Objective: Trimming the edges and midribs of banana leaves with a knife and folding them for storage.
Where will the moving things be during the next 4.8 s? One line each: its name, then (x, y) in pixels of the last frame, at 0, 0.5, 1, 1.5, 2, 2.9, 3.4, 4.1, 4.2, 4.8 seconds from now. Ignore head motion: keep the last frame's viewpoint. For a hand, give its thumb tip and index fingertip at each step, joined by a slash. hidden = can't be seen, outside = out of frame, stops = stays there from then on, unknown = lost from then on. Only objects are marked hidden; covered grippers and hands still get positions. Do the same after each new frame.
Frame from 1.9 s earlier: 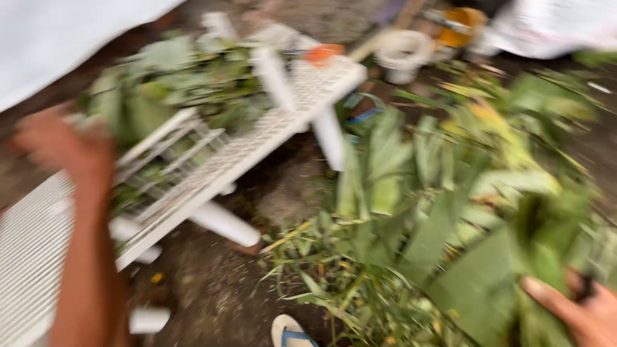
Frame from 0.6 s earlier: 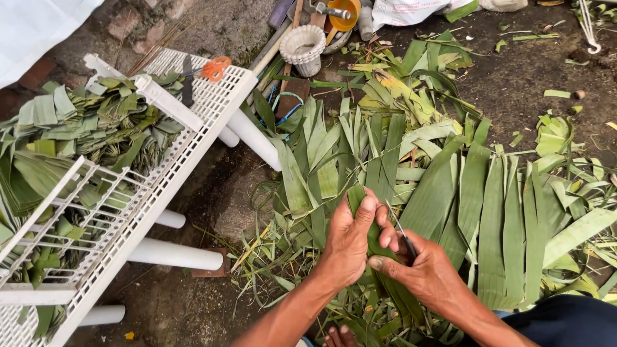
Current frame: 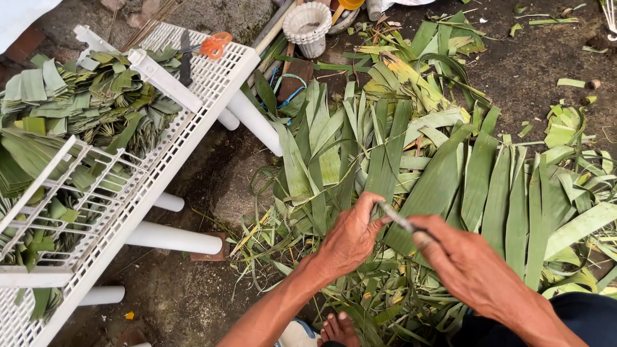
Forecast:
small knife with dark handle: (401, 221) (410, 216) (410, 228) (409, 238) (415, 211) (413, 225) (420, 219) (368, 304) (364, 308) (416, 236)
folded bundle of banana leaf strips: (376, 217) (384, 227) (389, 236) (370, 277) (377, 273) (361, 288) (374, 229) (367, 226) (365, 227) (374, 218)
left hand: (389, 219)/(383, 206) (395, 231)/(389, 218) (402, 242)/(396, 224) (402, 256)/(388, 257) (398, 243)/(400, 249) (400, 253)/(408, 260) (358, 213)/(360, 213) (360, 213)/(381, 214) (362, 214)/(379, 212) (375, 231)/(389, 222)
right hand: (421, 237)/(404, 225) (424, 237)/(410, 229) (418, 244)/(410, 198) (410, 254)/(403, 236) (419, 231)/(416, 219) (400, 244)/(396, 234) (421, 235)/(422, 223) (388, 275)/(378, 274) (383, 278)/(374, 279) (423, 215)/(388, 231)

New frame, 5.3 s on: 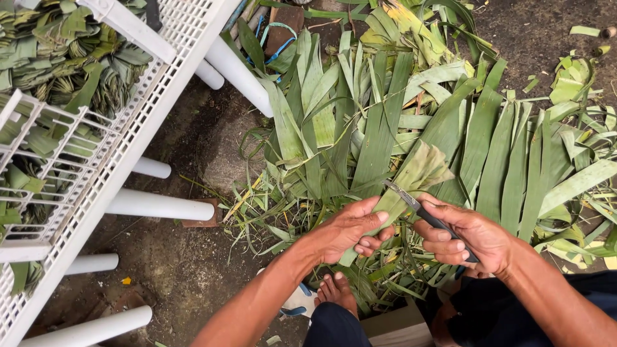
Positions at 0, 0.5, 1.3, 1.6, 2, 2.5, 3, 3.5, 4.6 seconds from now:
small knife with dark handle: (424, 214) (423, 211) (423, 206) (422, 206) (423, 208) (399, 207) (377, 202) hidden (385, 166)
folded bundle of banana leaf strips: (397, 198) (394, 203) (395, 204) (394, 204) (393, 205) (370, 242) (367, 243) (359, 252) (308, 226)
left hand: (389, 218)/(399, 209) (387, 220)/(399, 210) (380, 190)/(387, 194) (376, 186)/(389, 194) (373, 187)/(396, 199) (389, 203)/(389, 217) (392, 225)/(377, 221) (380, 240)/(378, 239) (311, 220)/(332, 206)
right hand: (428, 211)/(417, 206) (425, 210)/(437, 213) (424, 210)/(432, 226) (423, 208)/(433, 226) (422, 212)/(412, 212) (413, 226)/(382, 198) (409, 226)/(384, 191) (393, 223)/(382, 186) (383, 180)/(369, 178)

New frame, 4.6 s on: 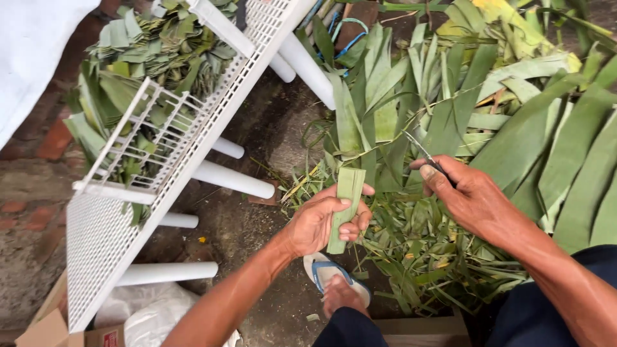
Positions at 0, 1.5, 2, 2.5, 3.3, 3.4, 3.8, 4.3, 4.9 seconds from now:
small knife with dark handle: (430, 160) hidden (441, 224) (452, 213) (419, 219) (412, 218) (414, 210) (405, 213) (405, 213)
folded bundle of banana leaf strips: (345, 207) (26, 133) hidden hidden hidden hidden hidden hidden hidden
left hand: (349, 202)/(370, 192) (40, 127)/(32, 132) (101, 122)/(81, 124) (180, 93)/(149, 65) (285, 158)/(285, 133) (284, 166)/(285, 141) (276, 178)/(276, 156) (326, 179)/(335, 168) (481, 188)/(479, 169)

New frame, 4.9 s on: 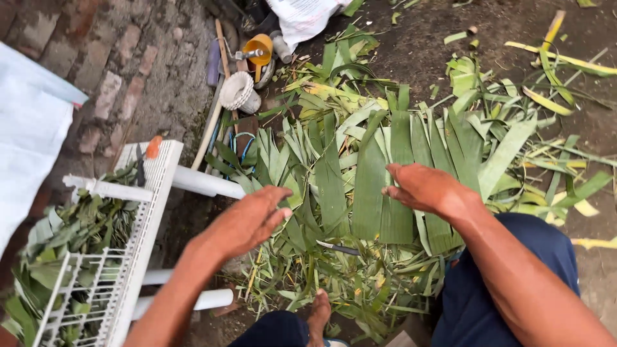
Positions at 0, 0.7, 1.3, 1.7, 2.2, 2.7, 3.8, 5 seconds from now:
long torn banana leaf: (376, 178) (376, 178) (376, 178) (376, 178) (376, 178) (376, 178) (350, 156) (332, 180)
left hand: (283, 217)/(290, 206) (254, 245)/(255, 226) (262, 215)/(254, 223) (250, 231)/(246, 239) (289, 253)/(292, 247) (340, 272)/(347, 249) (297, 185)/(294, 179) (226, 179)/(217, 172)
right hand: (388, 191)/(391, 175) (364, 222)/(360, 186) (493, 179)/(472, 114) (397, 235)/(399, 208) (429, 243)/(429, 242) (472, 259)/(457, 253) (301, 135)/(275, 113) (422, 166)/(425, 144)

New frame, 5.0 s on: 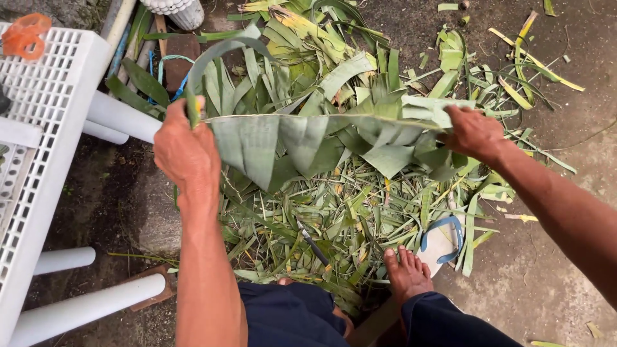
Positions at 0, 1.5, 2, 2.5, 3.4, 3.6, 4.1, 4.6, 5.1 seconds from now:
long torn banana leaf: (323, 140) (324, 107) (303, 106) (319, 125) (308, 129) (320, 132) (323, 127) (324, 123) (317, 125)
left hand: (201, 118)/(187, 103) (174, 112)/(166, 107) (163, 124)/(158, 122) (199, 160)/(190, 149) (186, 162)/(186, 154) (184, 157)/(186, 153) (167, 161)/(174, 159) (177, 144)/(170, 130) (167, 132)/(152, 110)
right hand: (445, 136)/(448, 113) (386, 248)/(400, 244) (386, 249)/(400, 245) (386, 257)/(399, 248) (388, 245)/(404, 246) stops

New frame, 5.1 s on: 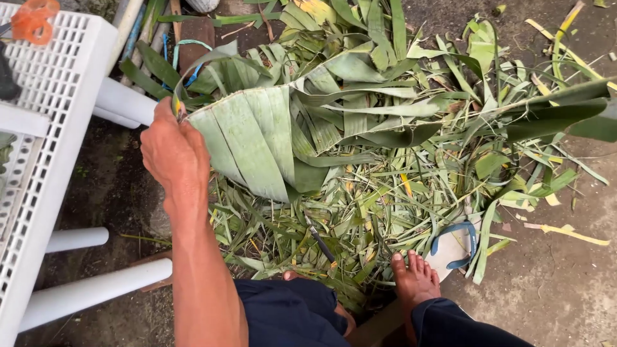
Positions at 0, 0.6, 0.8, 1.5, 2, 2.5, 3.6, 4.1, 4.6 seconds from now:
long torn banana leaf: (333, 120) (313, 90) (320, 79) (347, 90) (341, 97) (354, 90) (360, 121) (321, 112) (332, 145)
left hand: (178, 124)/(163, 100) (40, 21)/(51, 18) (23, 8)/(40, 8) outside outside/(114, 19) outside (397, 198)/(402, 173) (232, 166)/(237, 179) (210, 217)/(213, 196)
right hand: (396, 252)/(412, 248) (398, 254)/(414, 248) (399, 254)/(413, 248) (395, 258)/(411, 250) (398, 256)/(413, 250) (398, 256)/(412, 250) (397, 257)/(411, 252) (396, 256)/(409, 250) (394, 271)/(399, 251)

